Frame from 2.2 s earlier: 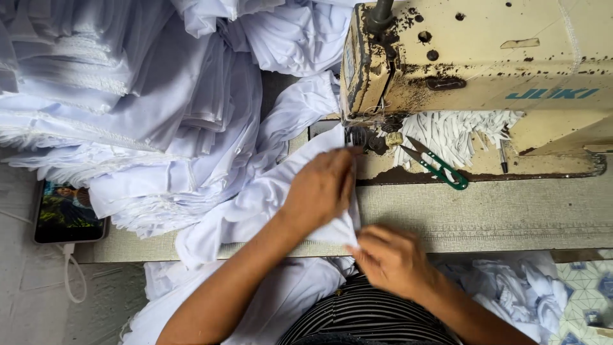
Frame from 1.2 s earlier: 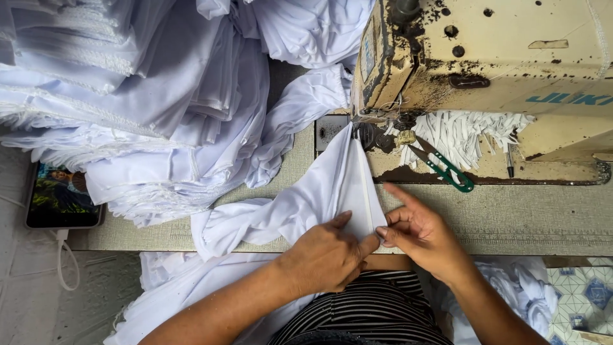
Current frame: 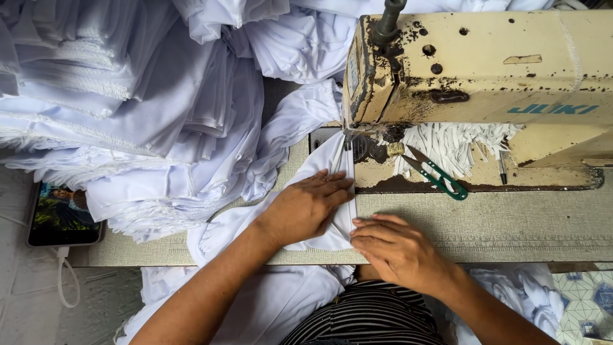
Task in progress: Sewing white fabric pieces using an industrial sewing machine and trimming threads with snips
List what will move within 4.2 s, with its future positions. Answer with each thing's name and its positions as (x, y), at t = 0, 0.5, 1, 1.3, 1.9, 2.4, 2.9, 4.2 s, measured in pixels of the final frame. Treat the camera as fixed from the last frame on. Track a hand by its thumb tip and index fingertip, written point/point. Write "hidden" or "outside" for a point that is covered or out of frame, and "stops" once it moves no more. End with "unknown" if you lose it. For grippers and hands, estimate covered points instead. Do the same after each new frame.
white fabric piece: (287, 206) (290, 175) (287, 186) (299, 200) (289, 197) (288, 206) (282, 200) (285, 182)
left hand: (337, 209)/(356, 190) (315, 160)/(327, 151) (354, 248)/(362, 230) (345, 178)/(339, 170) (331, 205)/(316, 222) (360, 285)/(374, 253) (362, 216)/(335, 213) (362, 227)/(367, 203)
right hand: (357, 249)/(351, 243) (353, 178)/(346, 176) (352, 241)/(345, 218) (359, 254)/(358, 249) (373, 251)/(378, 200) (370, 255)/(367, 217) (360, 250)/(351, 240) (334, 268)/(349, 254)

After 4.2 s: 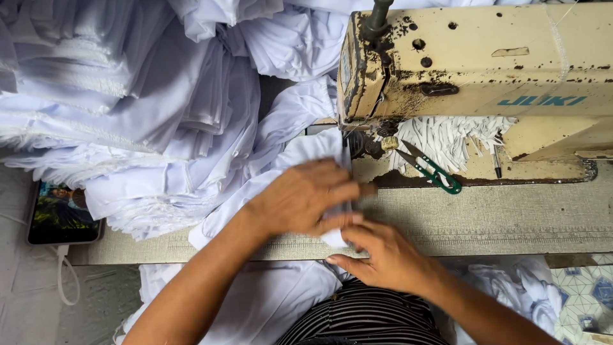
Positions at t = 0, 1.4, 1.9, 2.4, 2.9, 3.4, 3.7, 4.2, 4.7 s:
white fabric piece: (283, 177) (281, 189) (286, 164) (280, 193) (280, 187) (281, 189) (279, 192) (285, 151) (274, 177)
left hand: (358, 220)/(363, 197) (339, 201)/(349, 182) (307, 170)/(314, 162) (361, 226)/(334, 233) (338, 187)/(346, 177) (339, 232)/(322, 228) (341, 198)/(350, 182) (325, 150)/(327, 141) (285, 299)/(295, 291)
right hand: (332, 262)/(347, 249) (355, 243)/(346, 238) (352, 171)/(339, 165) (354, 258)/(348, 247) (355, 228)/(342, 223) (352, 201)/(343, 205) (354, 244)/(345, 237) (341, 183)/(329, 176) (331, 303)/(323, 282)

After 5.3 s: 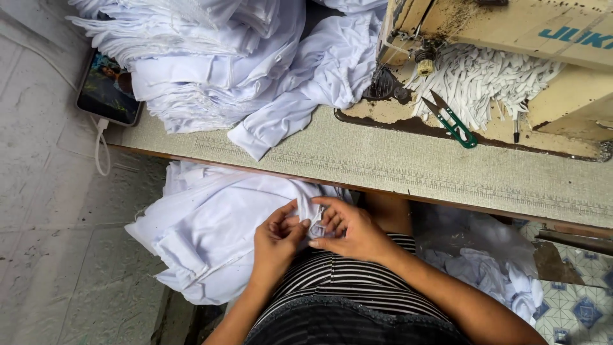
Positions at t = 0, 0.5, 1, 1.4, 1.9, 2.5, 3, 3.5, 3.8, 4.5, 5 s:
white fabric piece: (292, 211) (283, 216) (268, 233) (285, 245) (240, 242) (325, 228) (340, 191) (370, 162) (368, 154) (367, 145) (367, 145)
white elastic strip: hidden hidden hidden hidden hidden hidden hidden hidden hidden (414, 103) (366, 171)
left hand: (308, 224)/(300, 202) (293, 231)/(279, 214) (220, 219)/(221, 223) (390, 310)/(387, 307) (98, 222)/(100, 198) (362, 259)/(383, 207) (377, 224)/(390, 167) (365, 106)/(367, 103) (362, 73)/(362, 70) (379, 138)/(387, 116) (362, 188)/(361, 181)
right hand: (314, 248)/(312, 202) (300, 260)/(304, 224) (337, 228)/(340, 221) (300, 266)/(293, 263) (374, 240)/(357, 223) (362, 253)/(344, 238) (375, 219)/(370, 194) (398, 98)/(402, 99) (397, 71)/(417, 76) (417, 126)/(418, 131) (367, 175)/(362, 165)

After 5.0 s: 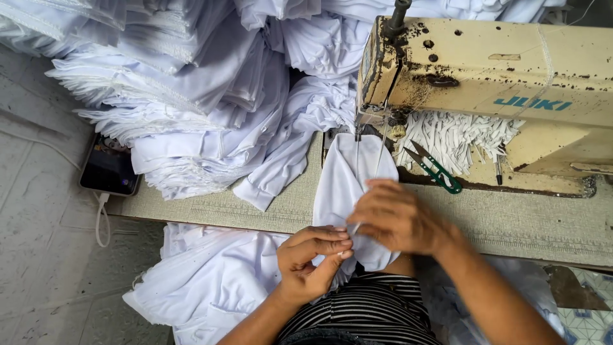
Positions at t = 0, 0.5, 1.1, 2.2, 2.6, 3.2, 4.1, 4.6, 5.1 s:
white elastic strip: (352, 232) (341, 273) (319, 209) (345, 229) (357, 199) (363, 184) (361, 166) hidden hidden
left hand: (349, 251)/(347, 245) (329, 256)/(328, 250) (212, 209)/(219, 198) (344, 213)/(353, 192) (348, 166)/(352, 163) (352, 151)/(349, 141) (346, 138)/(351, 141) (380, 159)/(367, 125) (379, 164)/(369, 130)
right hand: (355, 235)/(350, 223) (352, 293)/(374, 297) (428, 223)/(426, 209) (346, 216)/(354, 208) (364, 169)/(362, 165) (366, 155)/(372, 149) (379, 150)/(366, 147) (532, 158)/(547, 161) unknown

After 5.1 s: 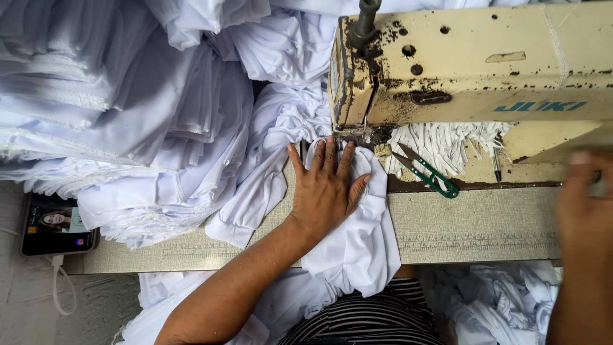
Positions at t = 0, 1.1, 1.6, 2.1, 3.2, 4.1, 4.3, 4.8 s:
white fabric piece: (354, 218) (334, 220) (326, 220) stops
green thread snips: (427, 172) (383, 148) (385, 143) (387, 139) (389, 134) (395, 137) (406, 143) (406, 143)
smartphone with white cable: (59, 223) (59, 223) (59, 223) (54, 218) (55, 225) (55, 250) (57, 258) (54, 264)
left hand: (369, 177)/(354, 138) (341, 167)/(348, 156) (216, 264)/(217, 243) (52, 293)/(36, 279) (39, 290)/(46, 281) (38, 328)/(42, 321) (36, 337)/(41, 330) (39, 343)/(41, 336)

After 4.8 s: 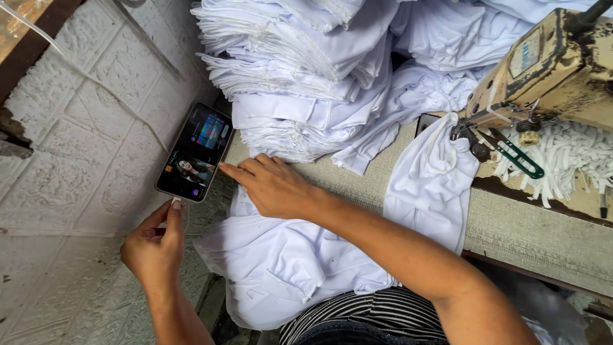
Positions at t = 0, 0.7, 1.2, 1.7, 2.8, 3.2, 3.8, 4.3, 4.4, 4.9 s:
white fabric piece: (429, 190) (429, 190) (429, 190) (429, 190) (438, 196) (425, 176) (403, 177) (387, 170) (392, 168) (391, 164)
smartphone with white cable: (195, 151) (195, 151) (196, 152) (201, 125) (229, 104) stops
left hand: (174, 205)/(170, 203) (174, 202)/(167, 200) (175, 203)/(170, 203) (185, 169)/(183, 170) (463, 183)/(471, 171) (399, 191)/(413, 169) (460, 239)/(454, 235) (456, 207)/(431, 202) (444, 191)/(451, 183) (443, 155)/(455, 150)
right hand: (245, 186)/(221, 164) (239, 179)/(207, 155) (273, 238)/(252, 219) outside (467, 201)/(489, 170) (465, 210)/(466, 201) (466, 230)/(464, 216) (449, 239)/(445, 227) (446, 238)/(441, 225) (457, 194)/(448, 187)

